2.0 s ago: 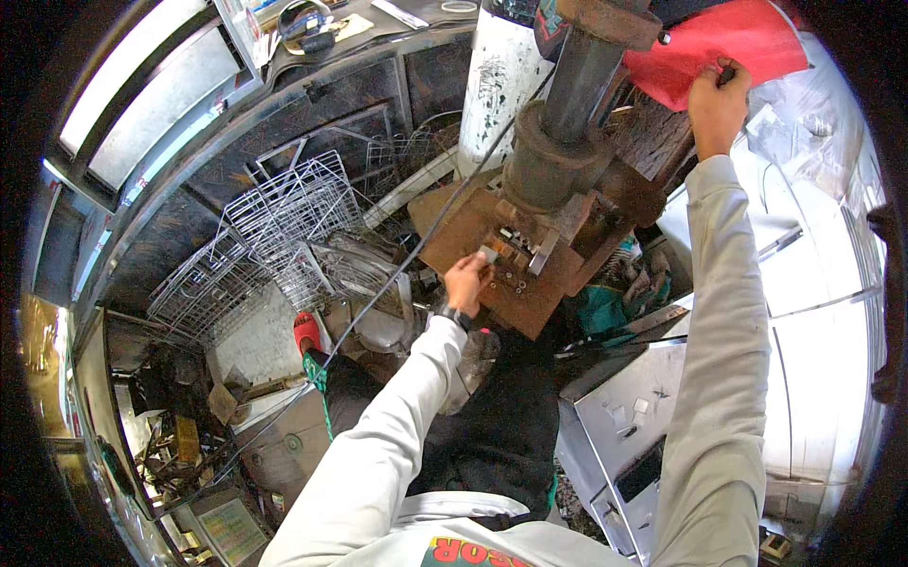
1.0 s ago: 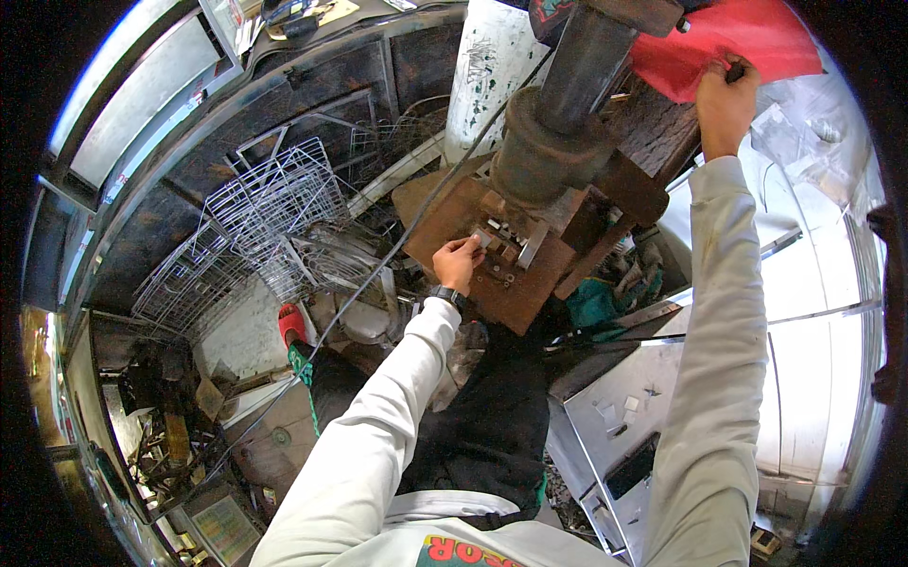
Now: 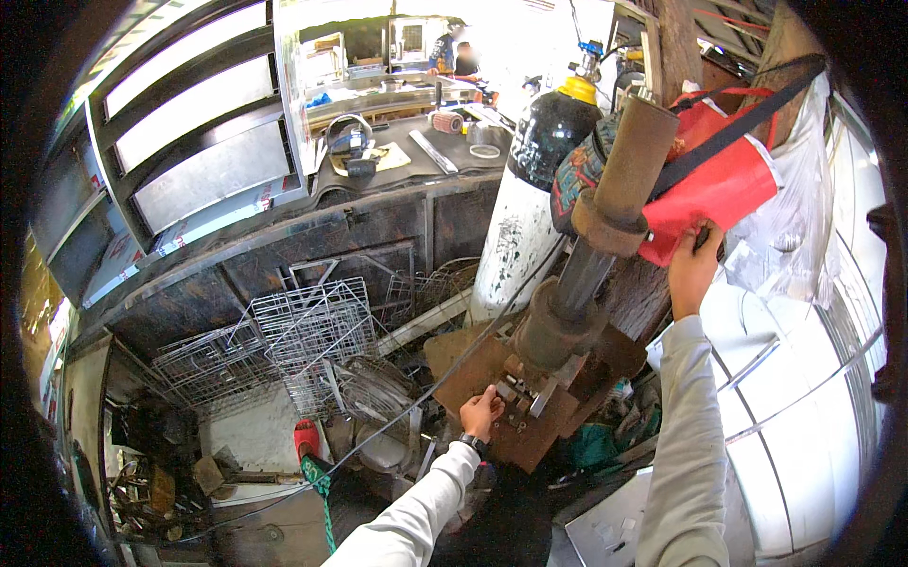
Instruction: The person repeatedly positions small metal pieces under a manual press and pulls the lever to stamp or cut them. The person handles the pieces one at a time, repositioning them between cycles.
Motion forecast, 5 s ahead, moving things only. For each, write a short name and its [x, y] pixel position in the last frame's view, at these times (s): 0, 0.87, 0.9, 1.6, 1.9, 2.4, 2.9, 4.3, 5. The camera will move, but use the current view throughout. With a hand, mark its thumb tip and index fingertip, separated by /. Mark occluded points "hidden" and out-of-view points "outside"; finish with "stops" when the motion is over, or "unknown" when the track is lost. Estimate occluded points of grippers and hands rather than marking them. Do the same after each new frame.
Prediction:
steel press lever bar: [664, 305] [650, 373] [648, 378] [649, 362] [664, 319] [667, 306] [654, 329] [664, 312] [653, 315]
left hand: [492, 388]/[494, 398] [424, 491]/[427, 496] [423, 490]/[426, 495] [413, 483]/[415, 489] [419, 484]/[418, 490] [422, 492]/[420, 494] [414, 489]/[412, 492] [500, 398]/[506, 392] [509, 406]/[511, 401]
right hand: [692, 232]/[702, 224] outside/[619, 531] outside/[642, 520] [710, 292]/[677, 329] [718, 244]/[696, 284] [695, 233]/[701, 223] [542, 458]/[565, 428] [693, 229]/[690, 238] [690, 220]/[690, 231]

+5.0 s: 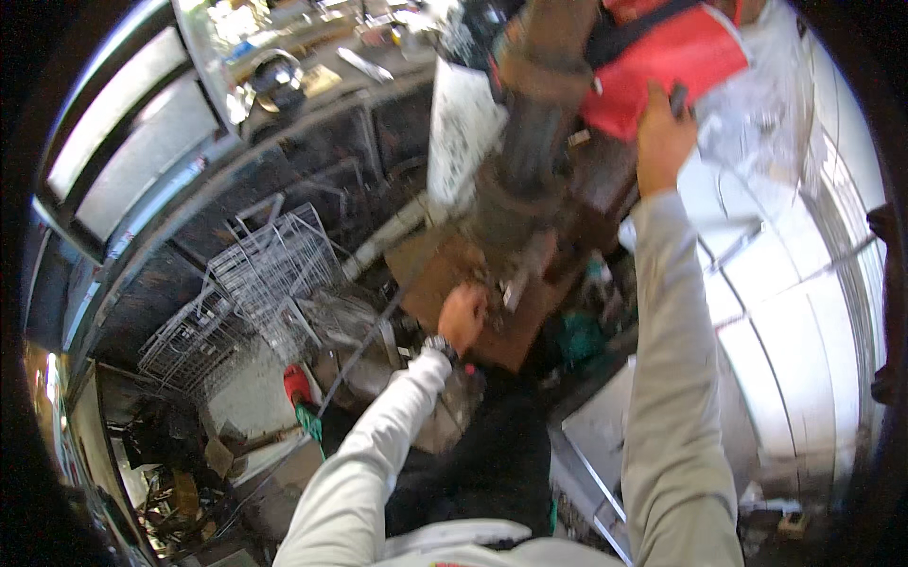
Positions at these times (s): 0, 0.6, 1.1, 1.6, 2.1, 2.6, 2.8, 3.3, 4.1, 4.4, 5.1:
steel press lever bar: [630, 191] [633, 184] [635, 190] [636, 190] [638, 187] [645, 196] [643, 196] [645, 197] [632, 226] [625, 218] [663, 194]
left hand: [488, 303]/[489, 297] [487, 308]/[494, 296] [485, 304]/[495, 295] [490, 299]/[496, 292] [492, 300]/[499, 291] [495, 299]/[502, 288] [494, 299]/[502, 289] [488, 296]/[502, 288] [421, 450]/[419, 440] [415, 432]/[410, 420] [413, 427]/[408, 421]
right hand: [660, 85]/[661, 98] [661, 82]/[658, 103] [662, 84]/[658, 106] [663, 94]/[666, 100] [663, 94]/[659, 106] [669, 98]/[667, 101] [668, 99]/[666, 103] [670, 97]/[667, 100] [623, 227]/[611, 241] [533, 484]/[523, 478] [725, 79]/[714, 133]

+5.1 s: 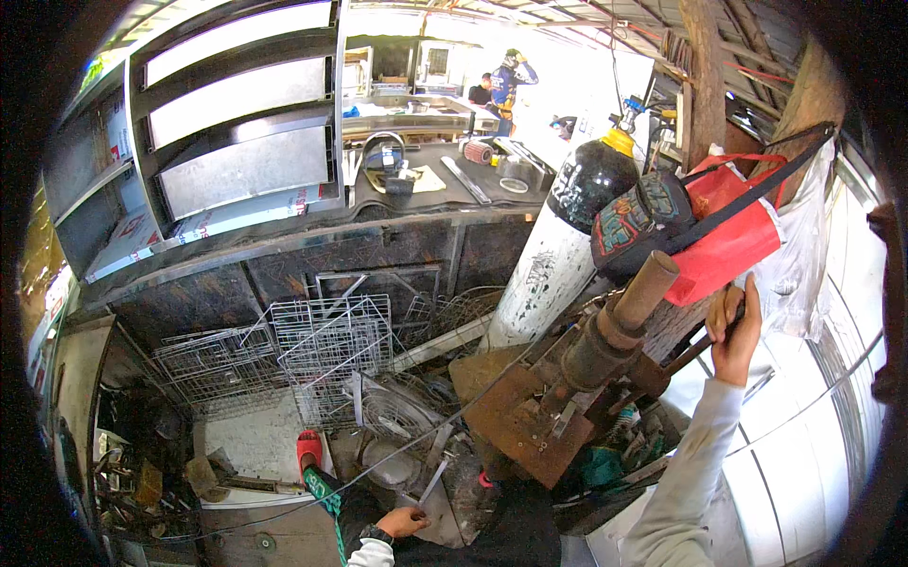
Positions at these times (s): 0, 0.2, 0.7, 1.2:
steel press lever bar: [695, 350] [687, 349] [693, 381] [694, 343]
right hand: [752, 270]/[738, 310] [739, 280]/[726, 302] [747, 342]/[732, 350] [733, 269]/[731, 291]

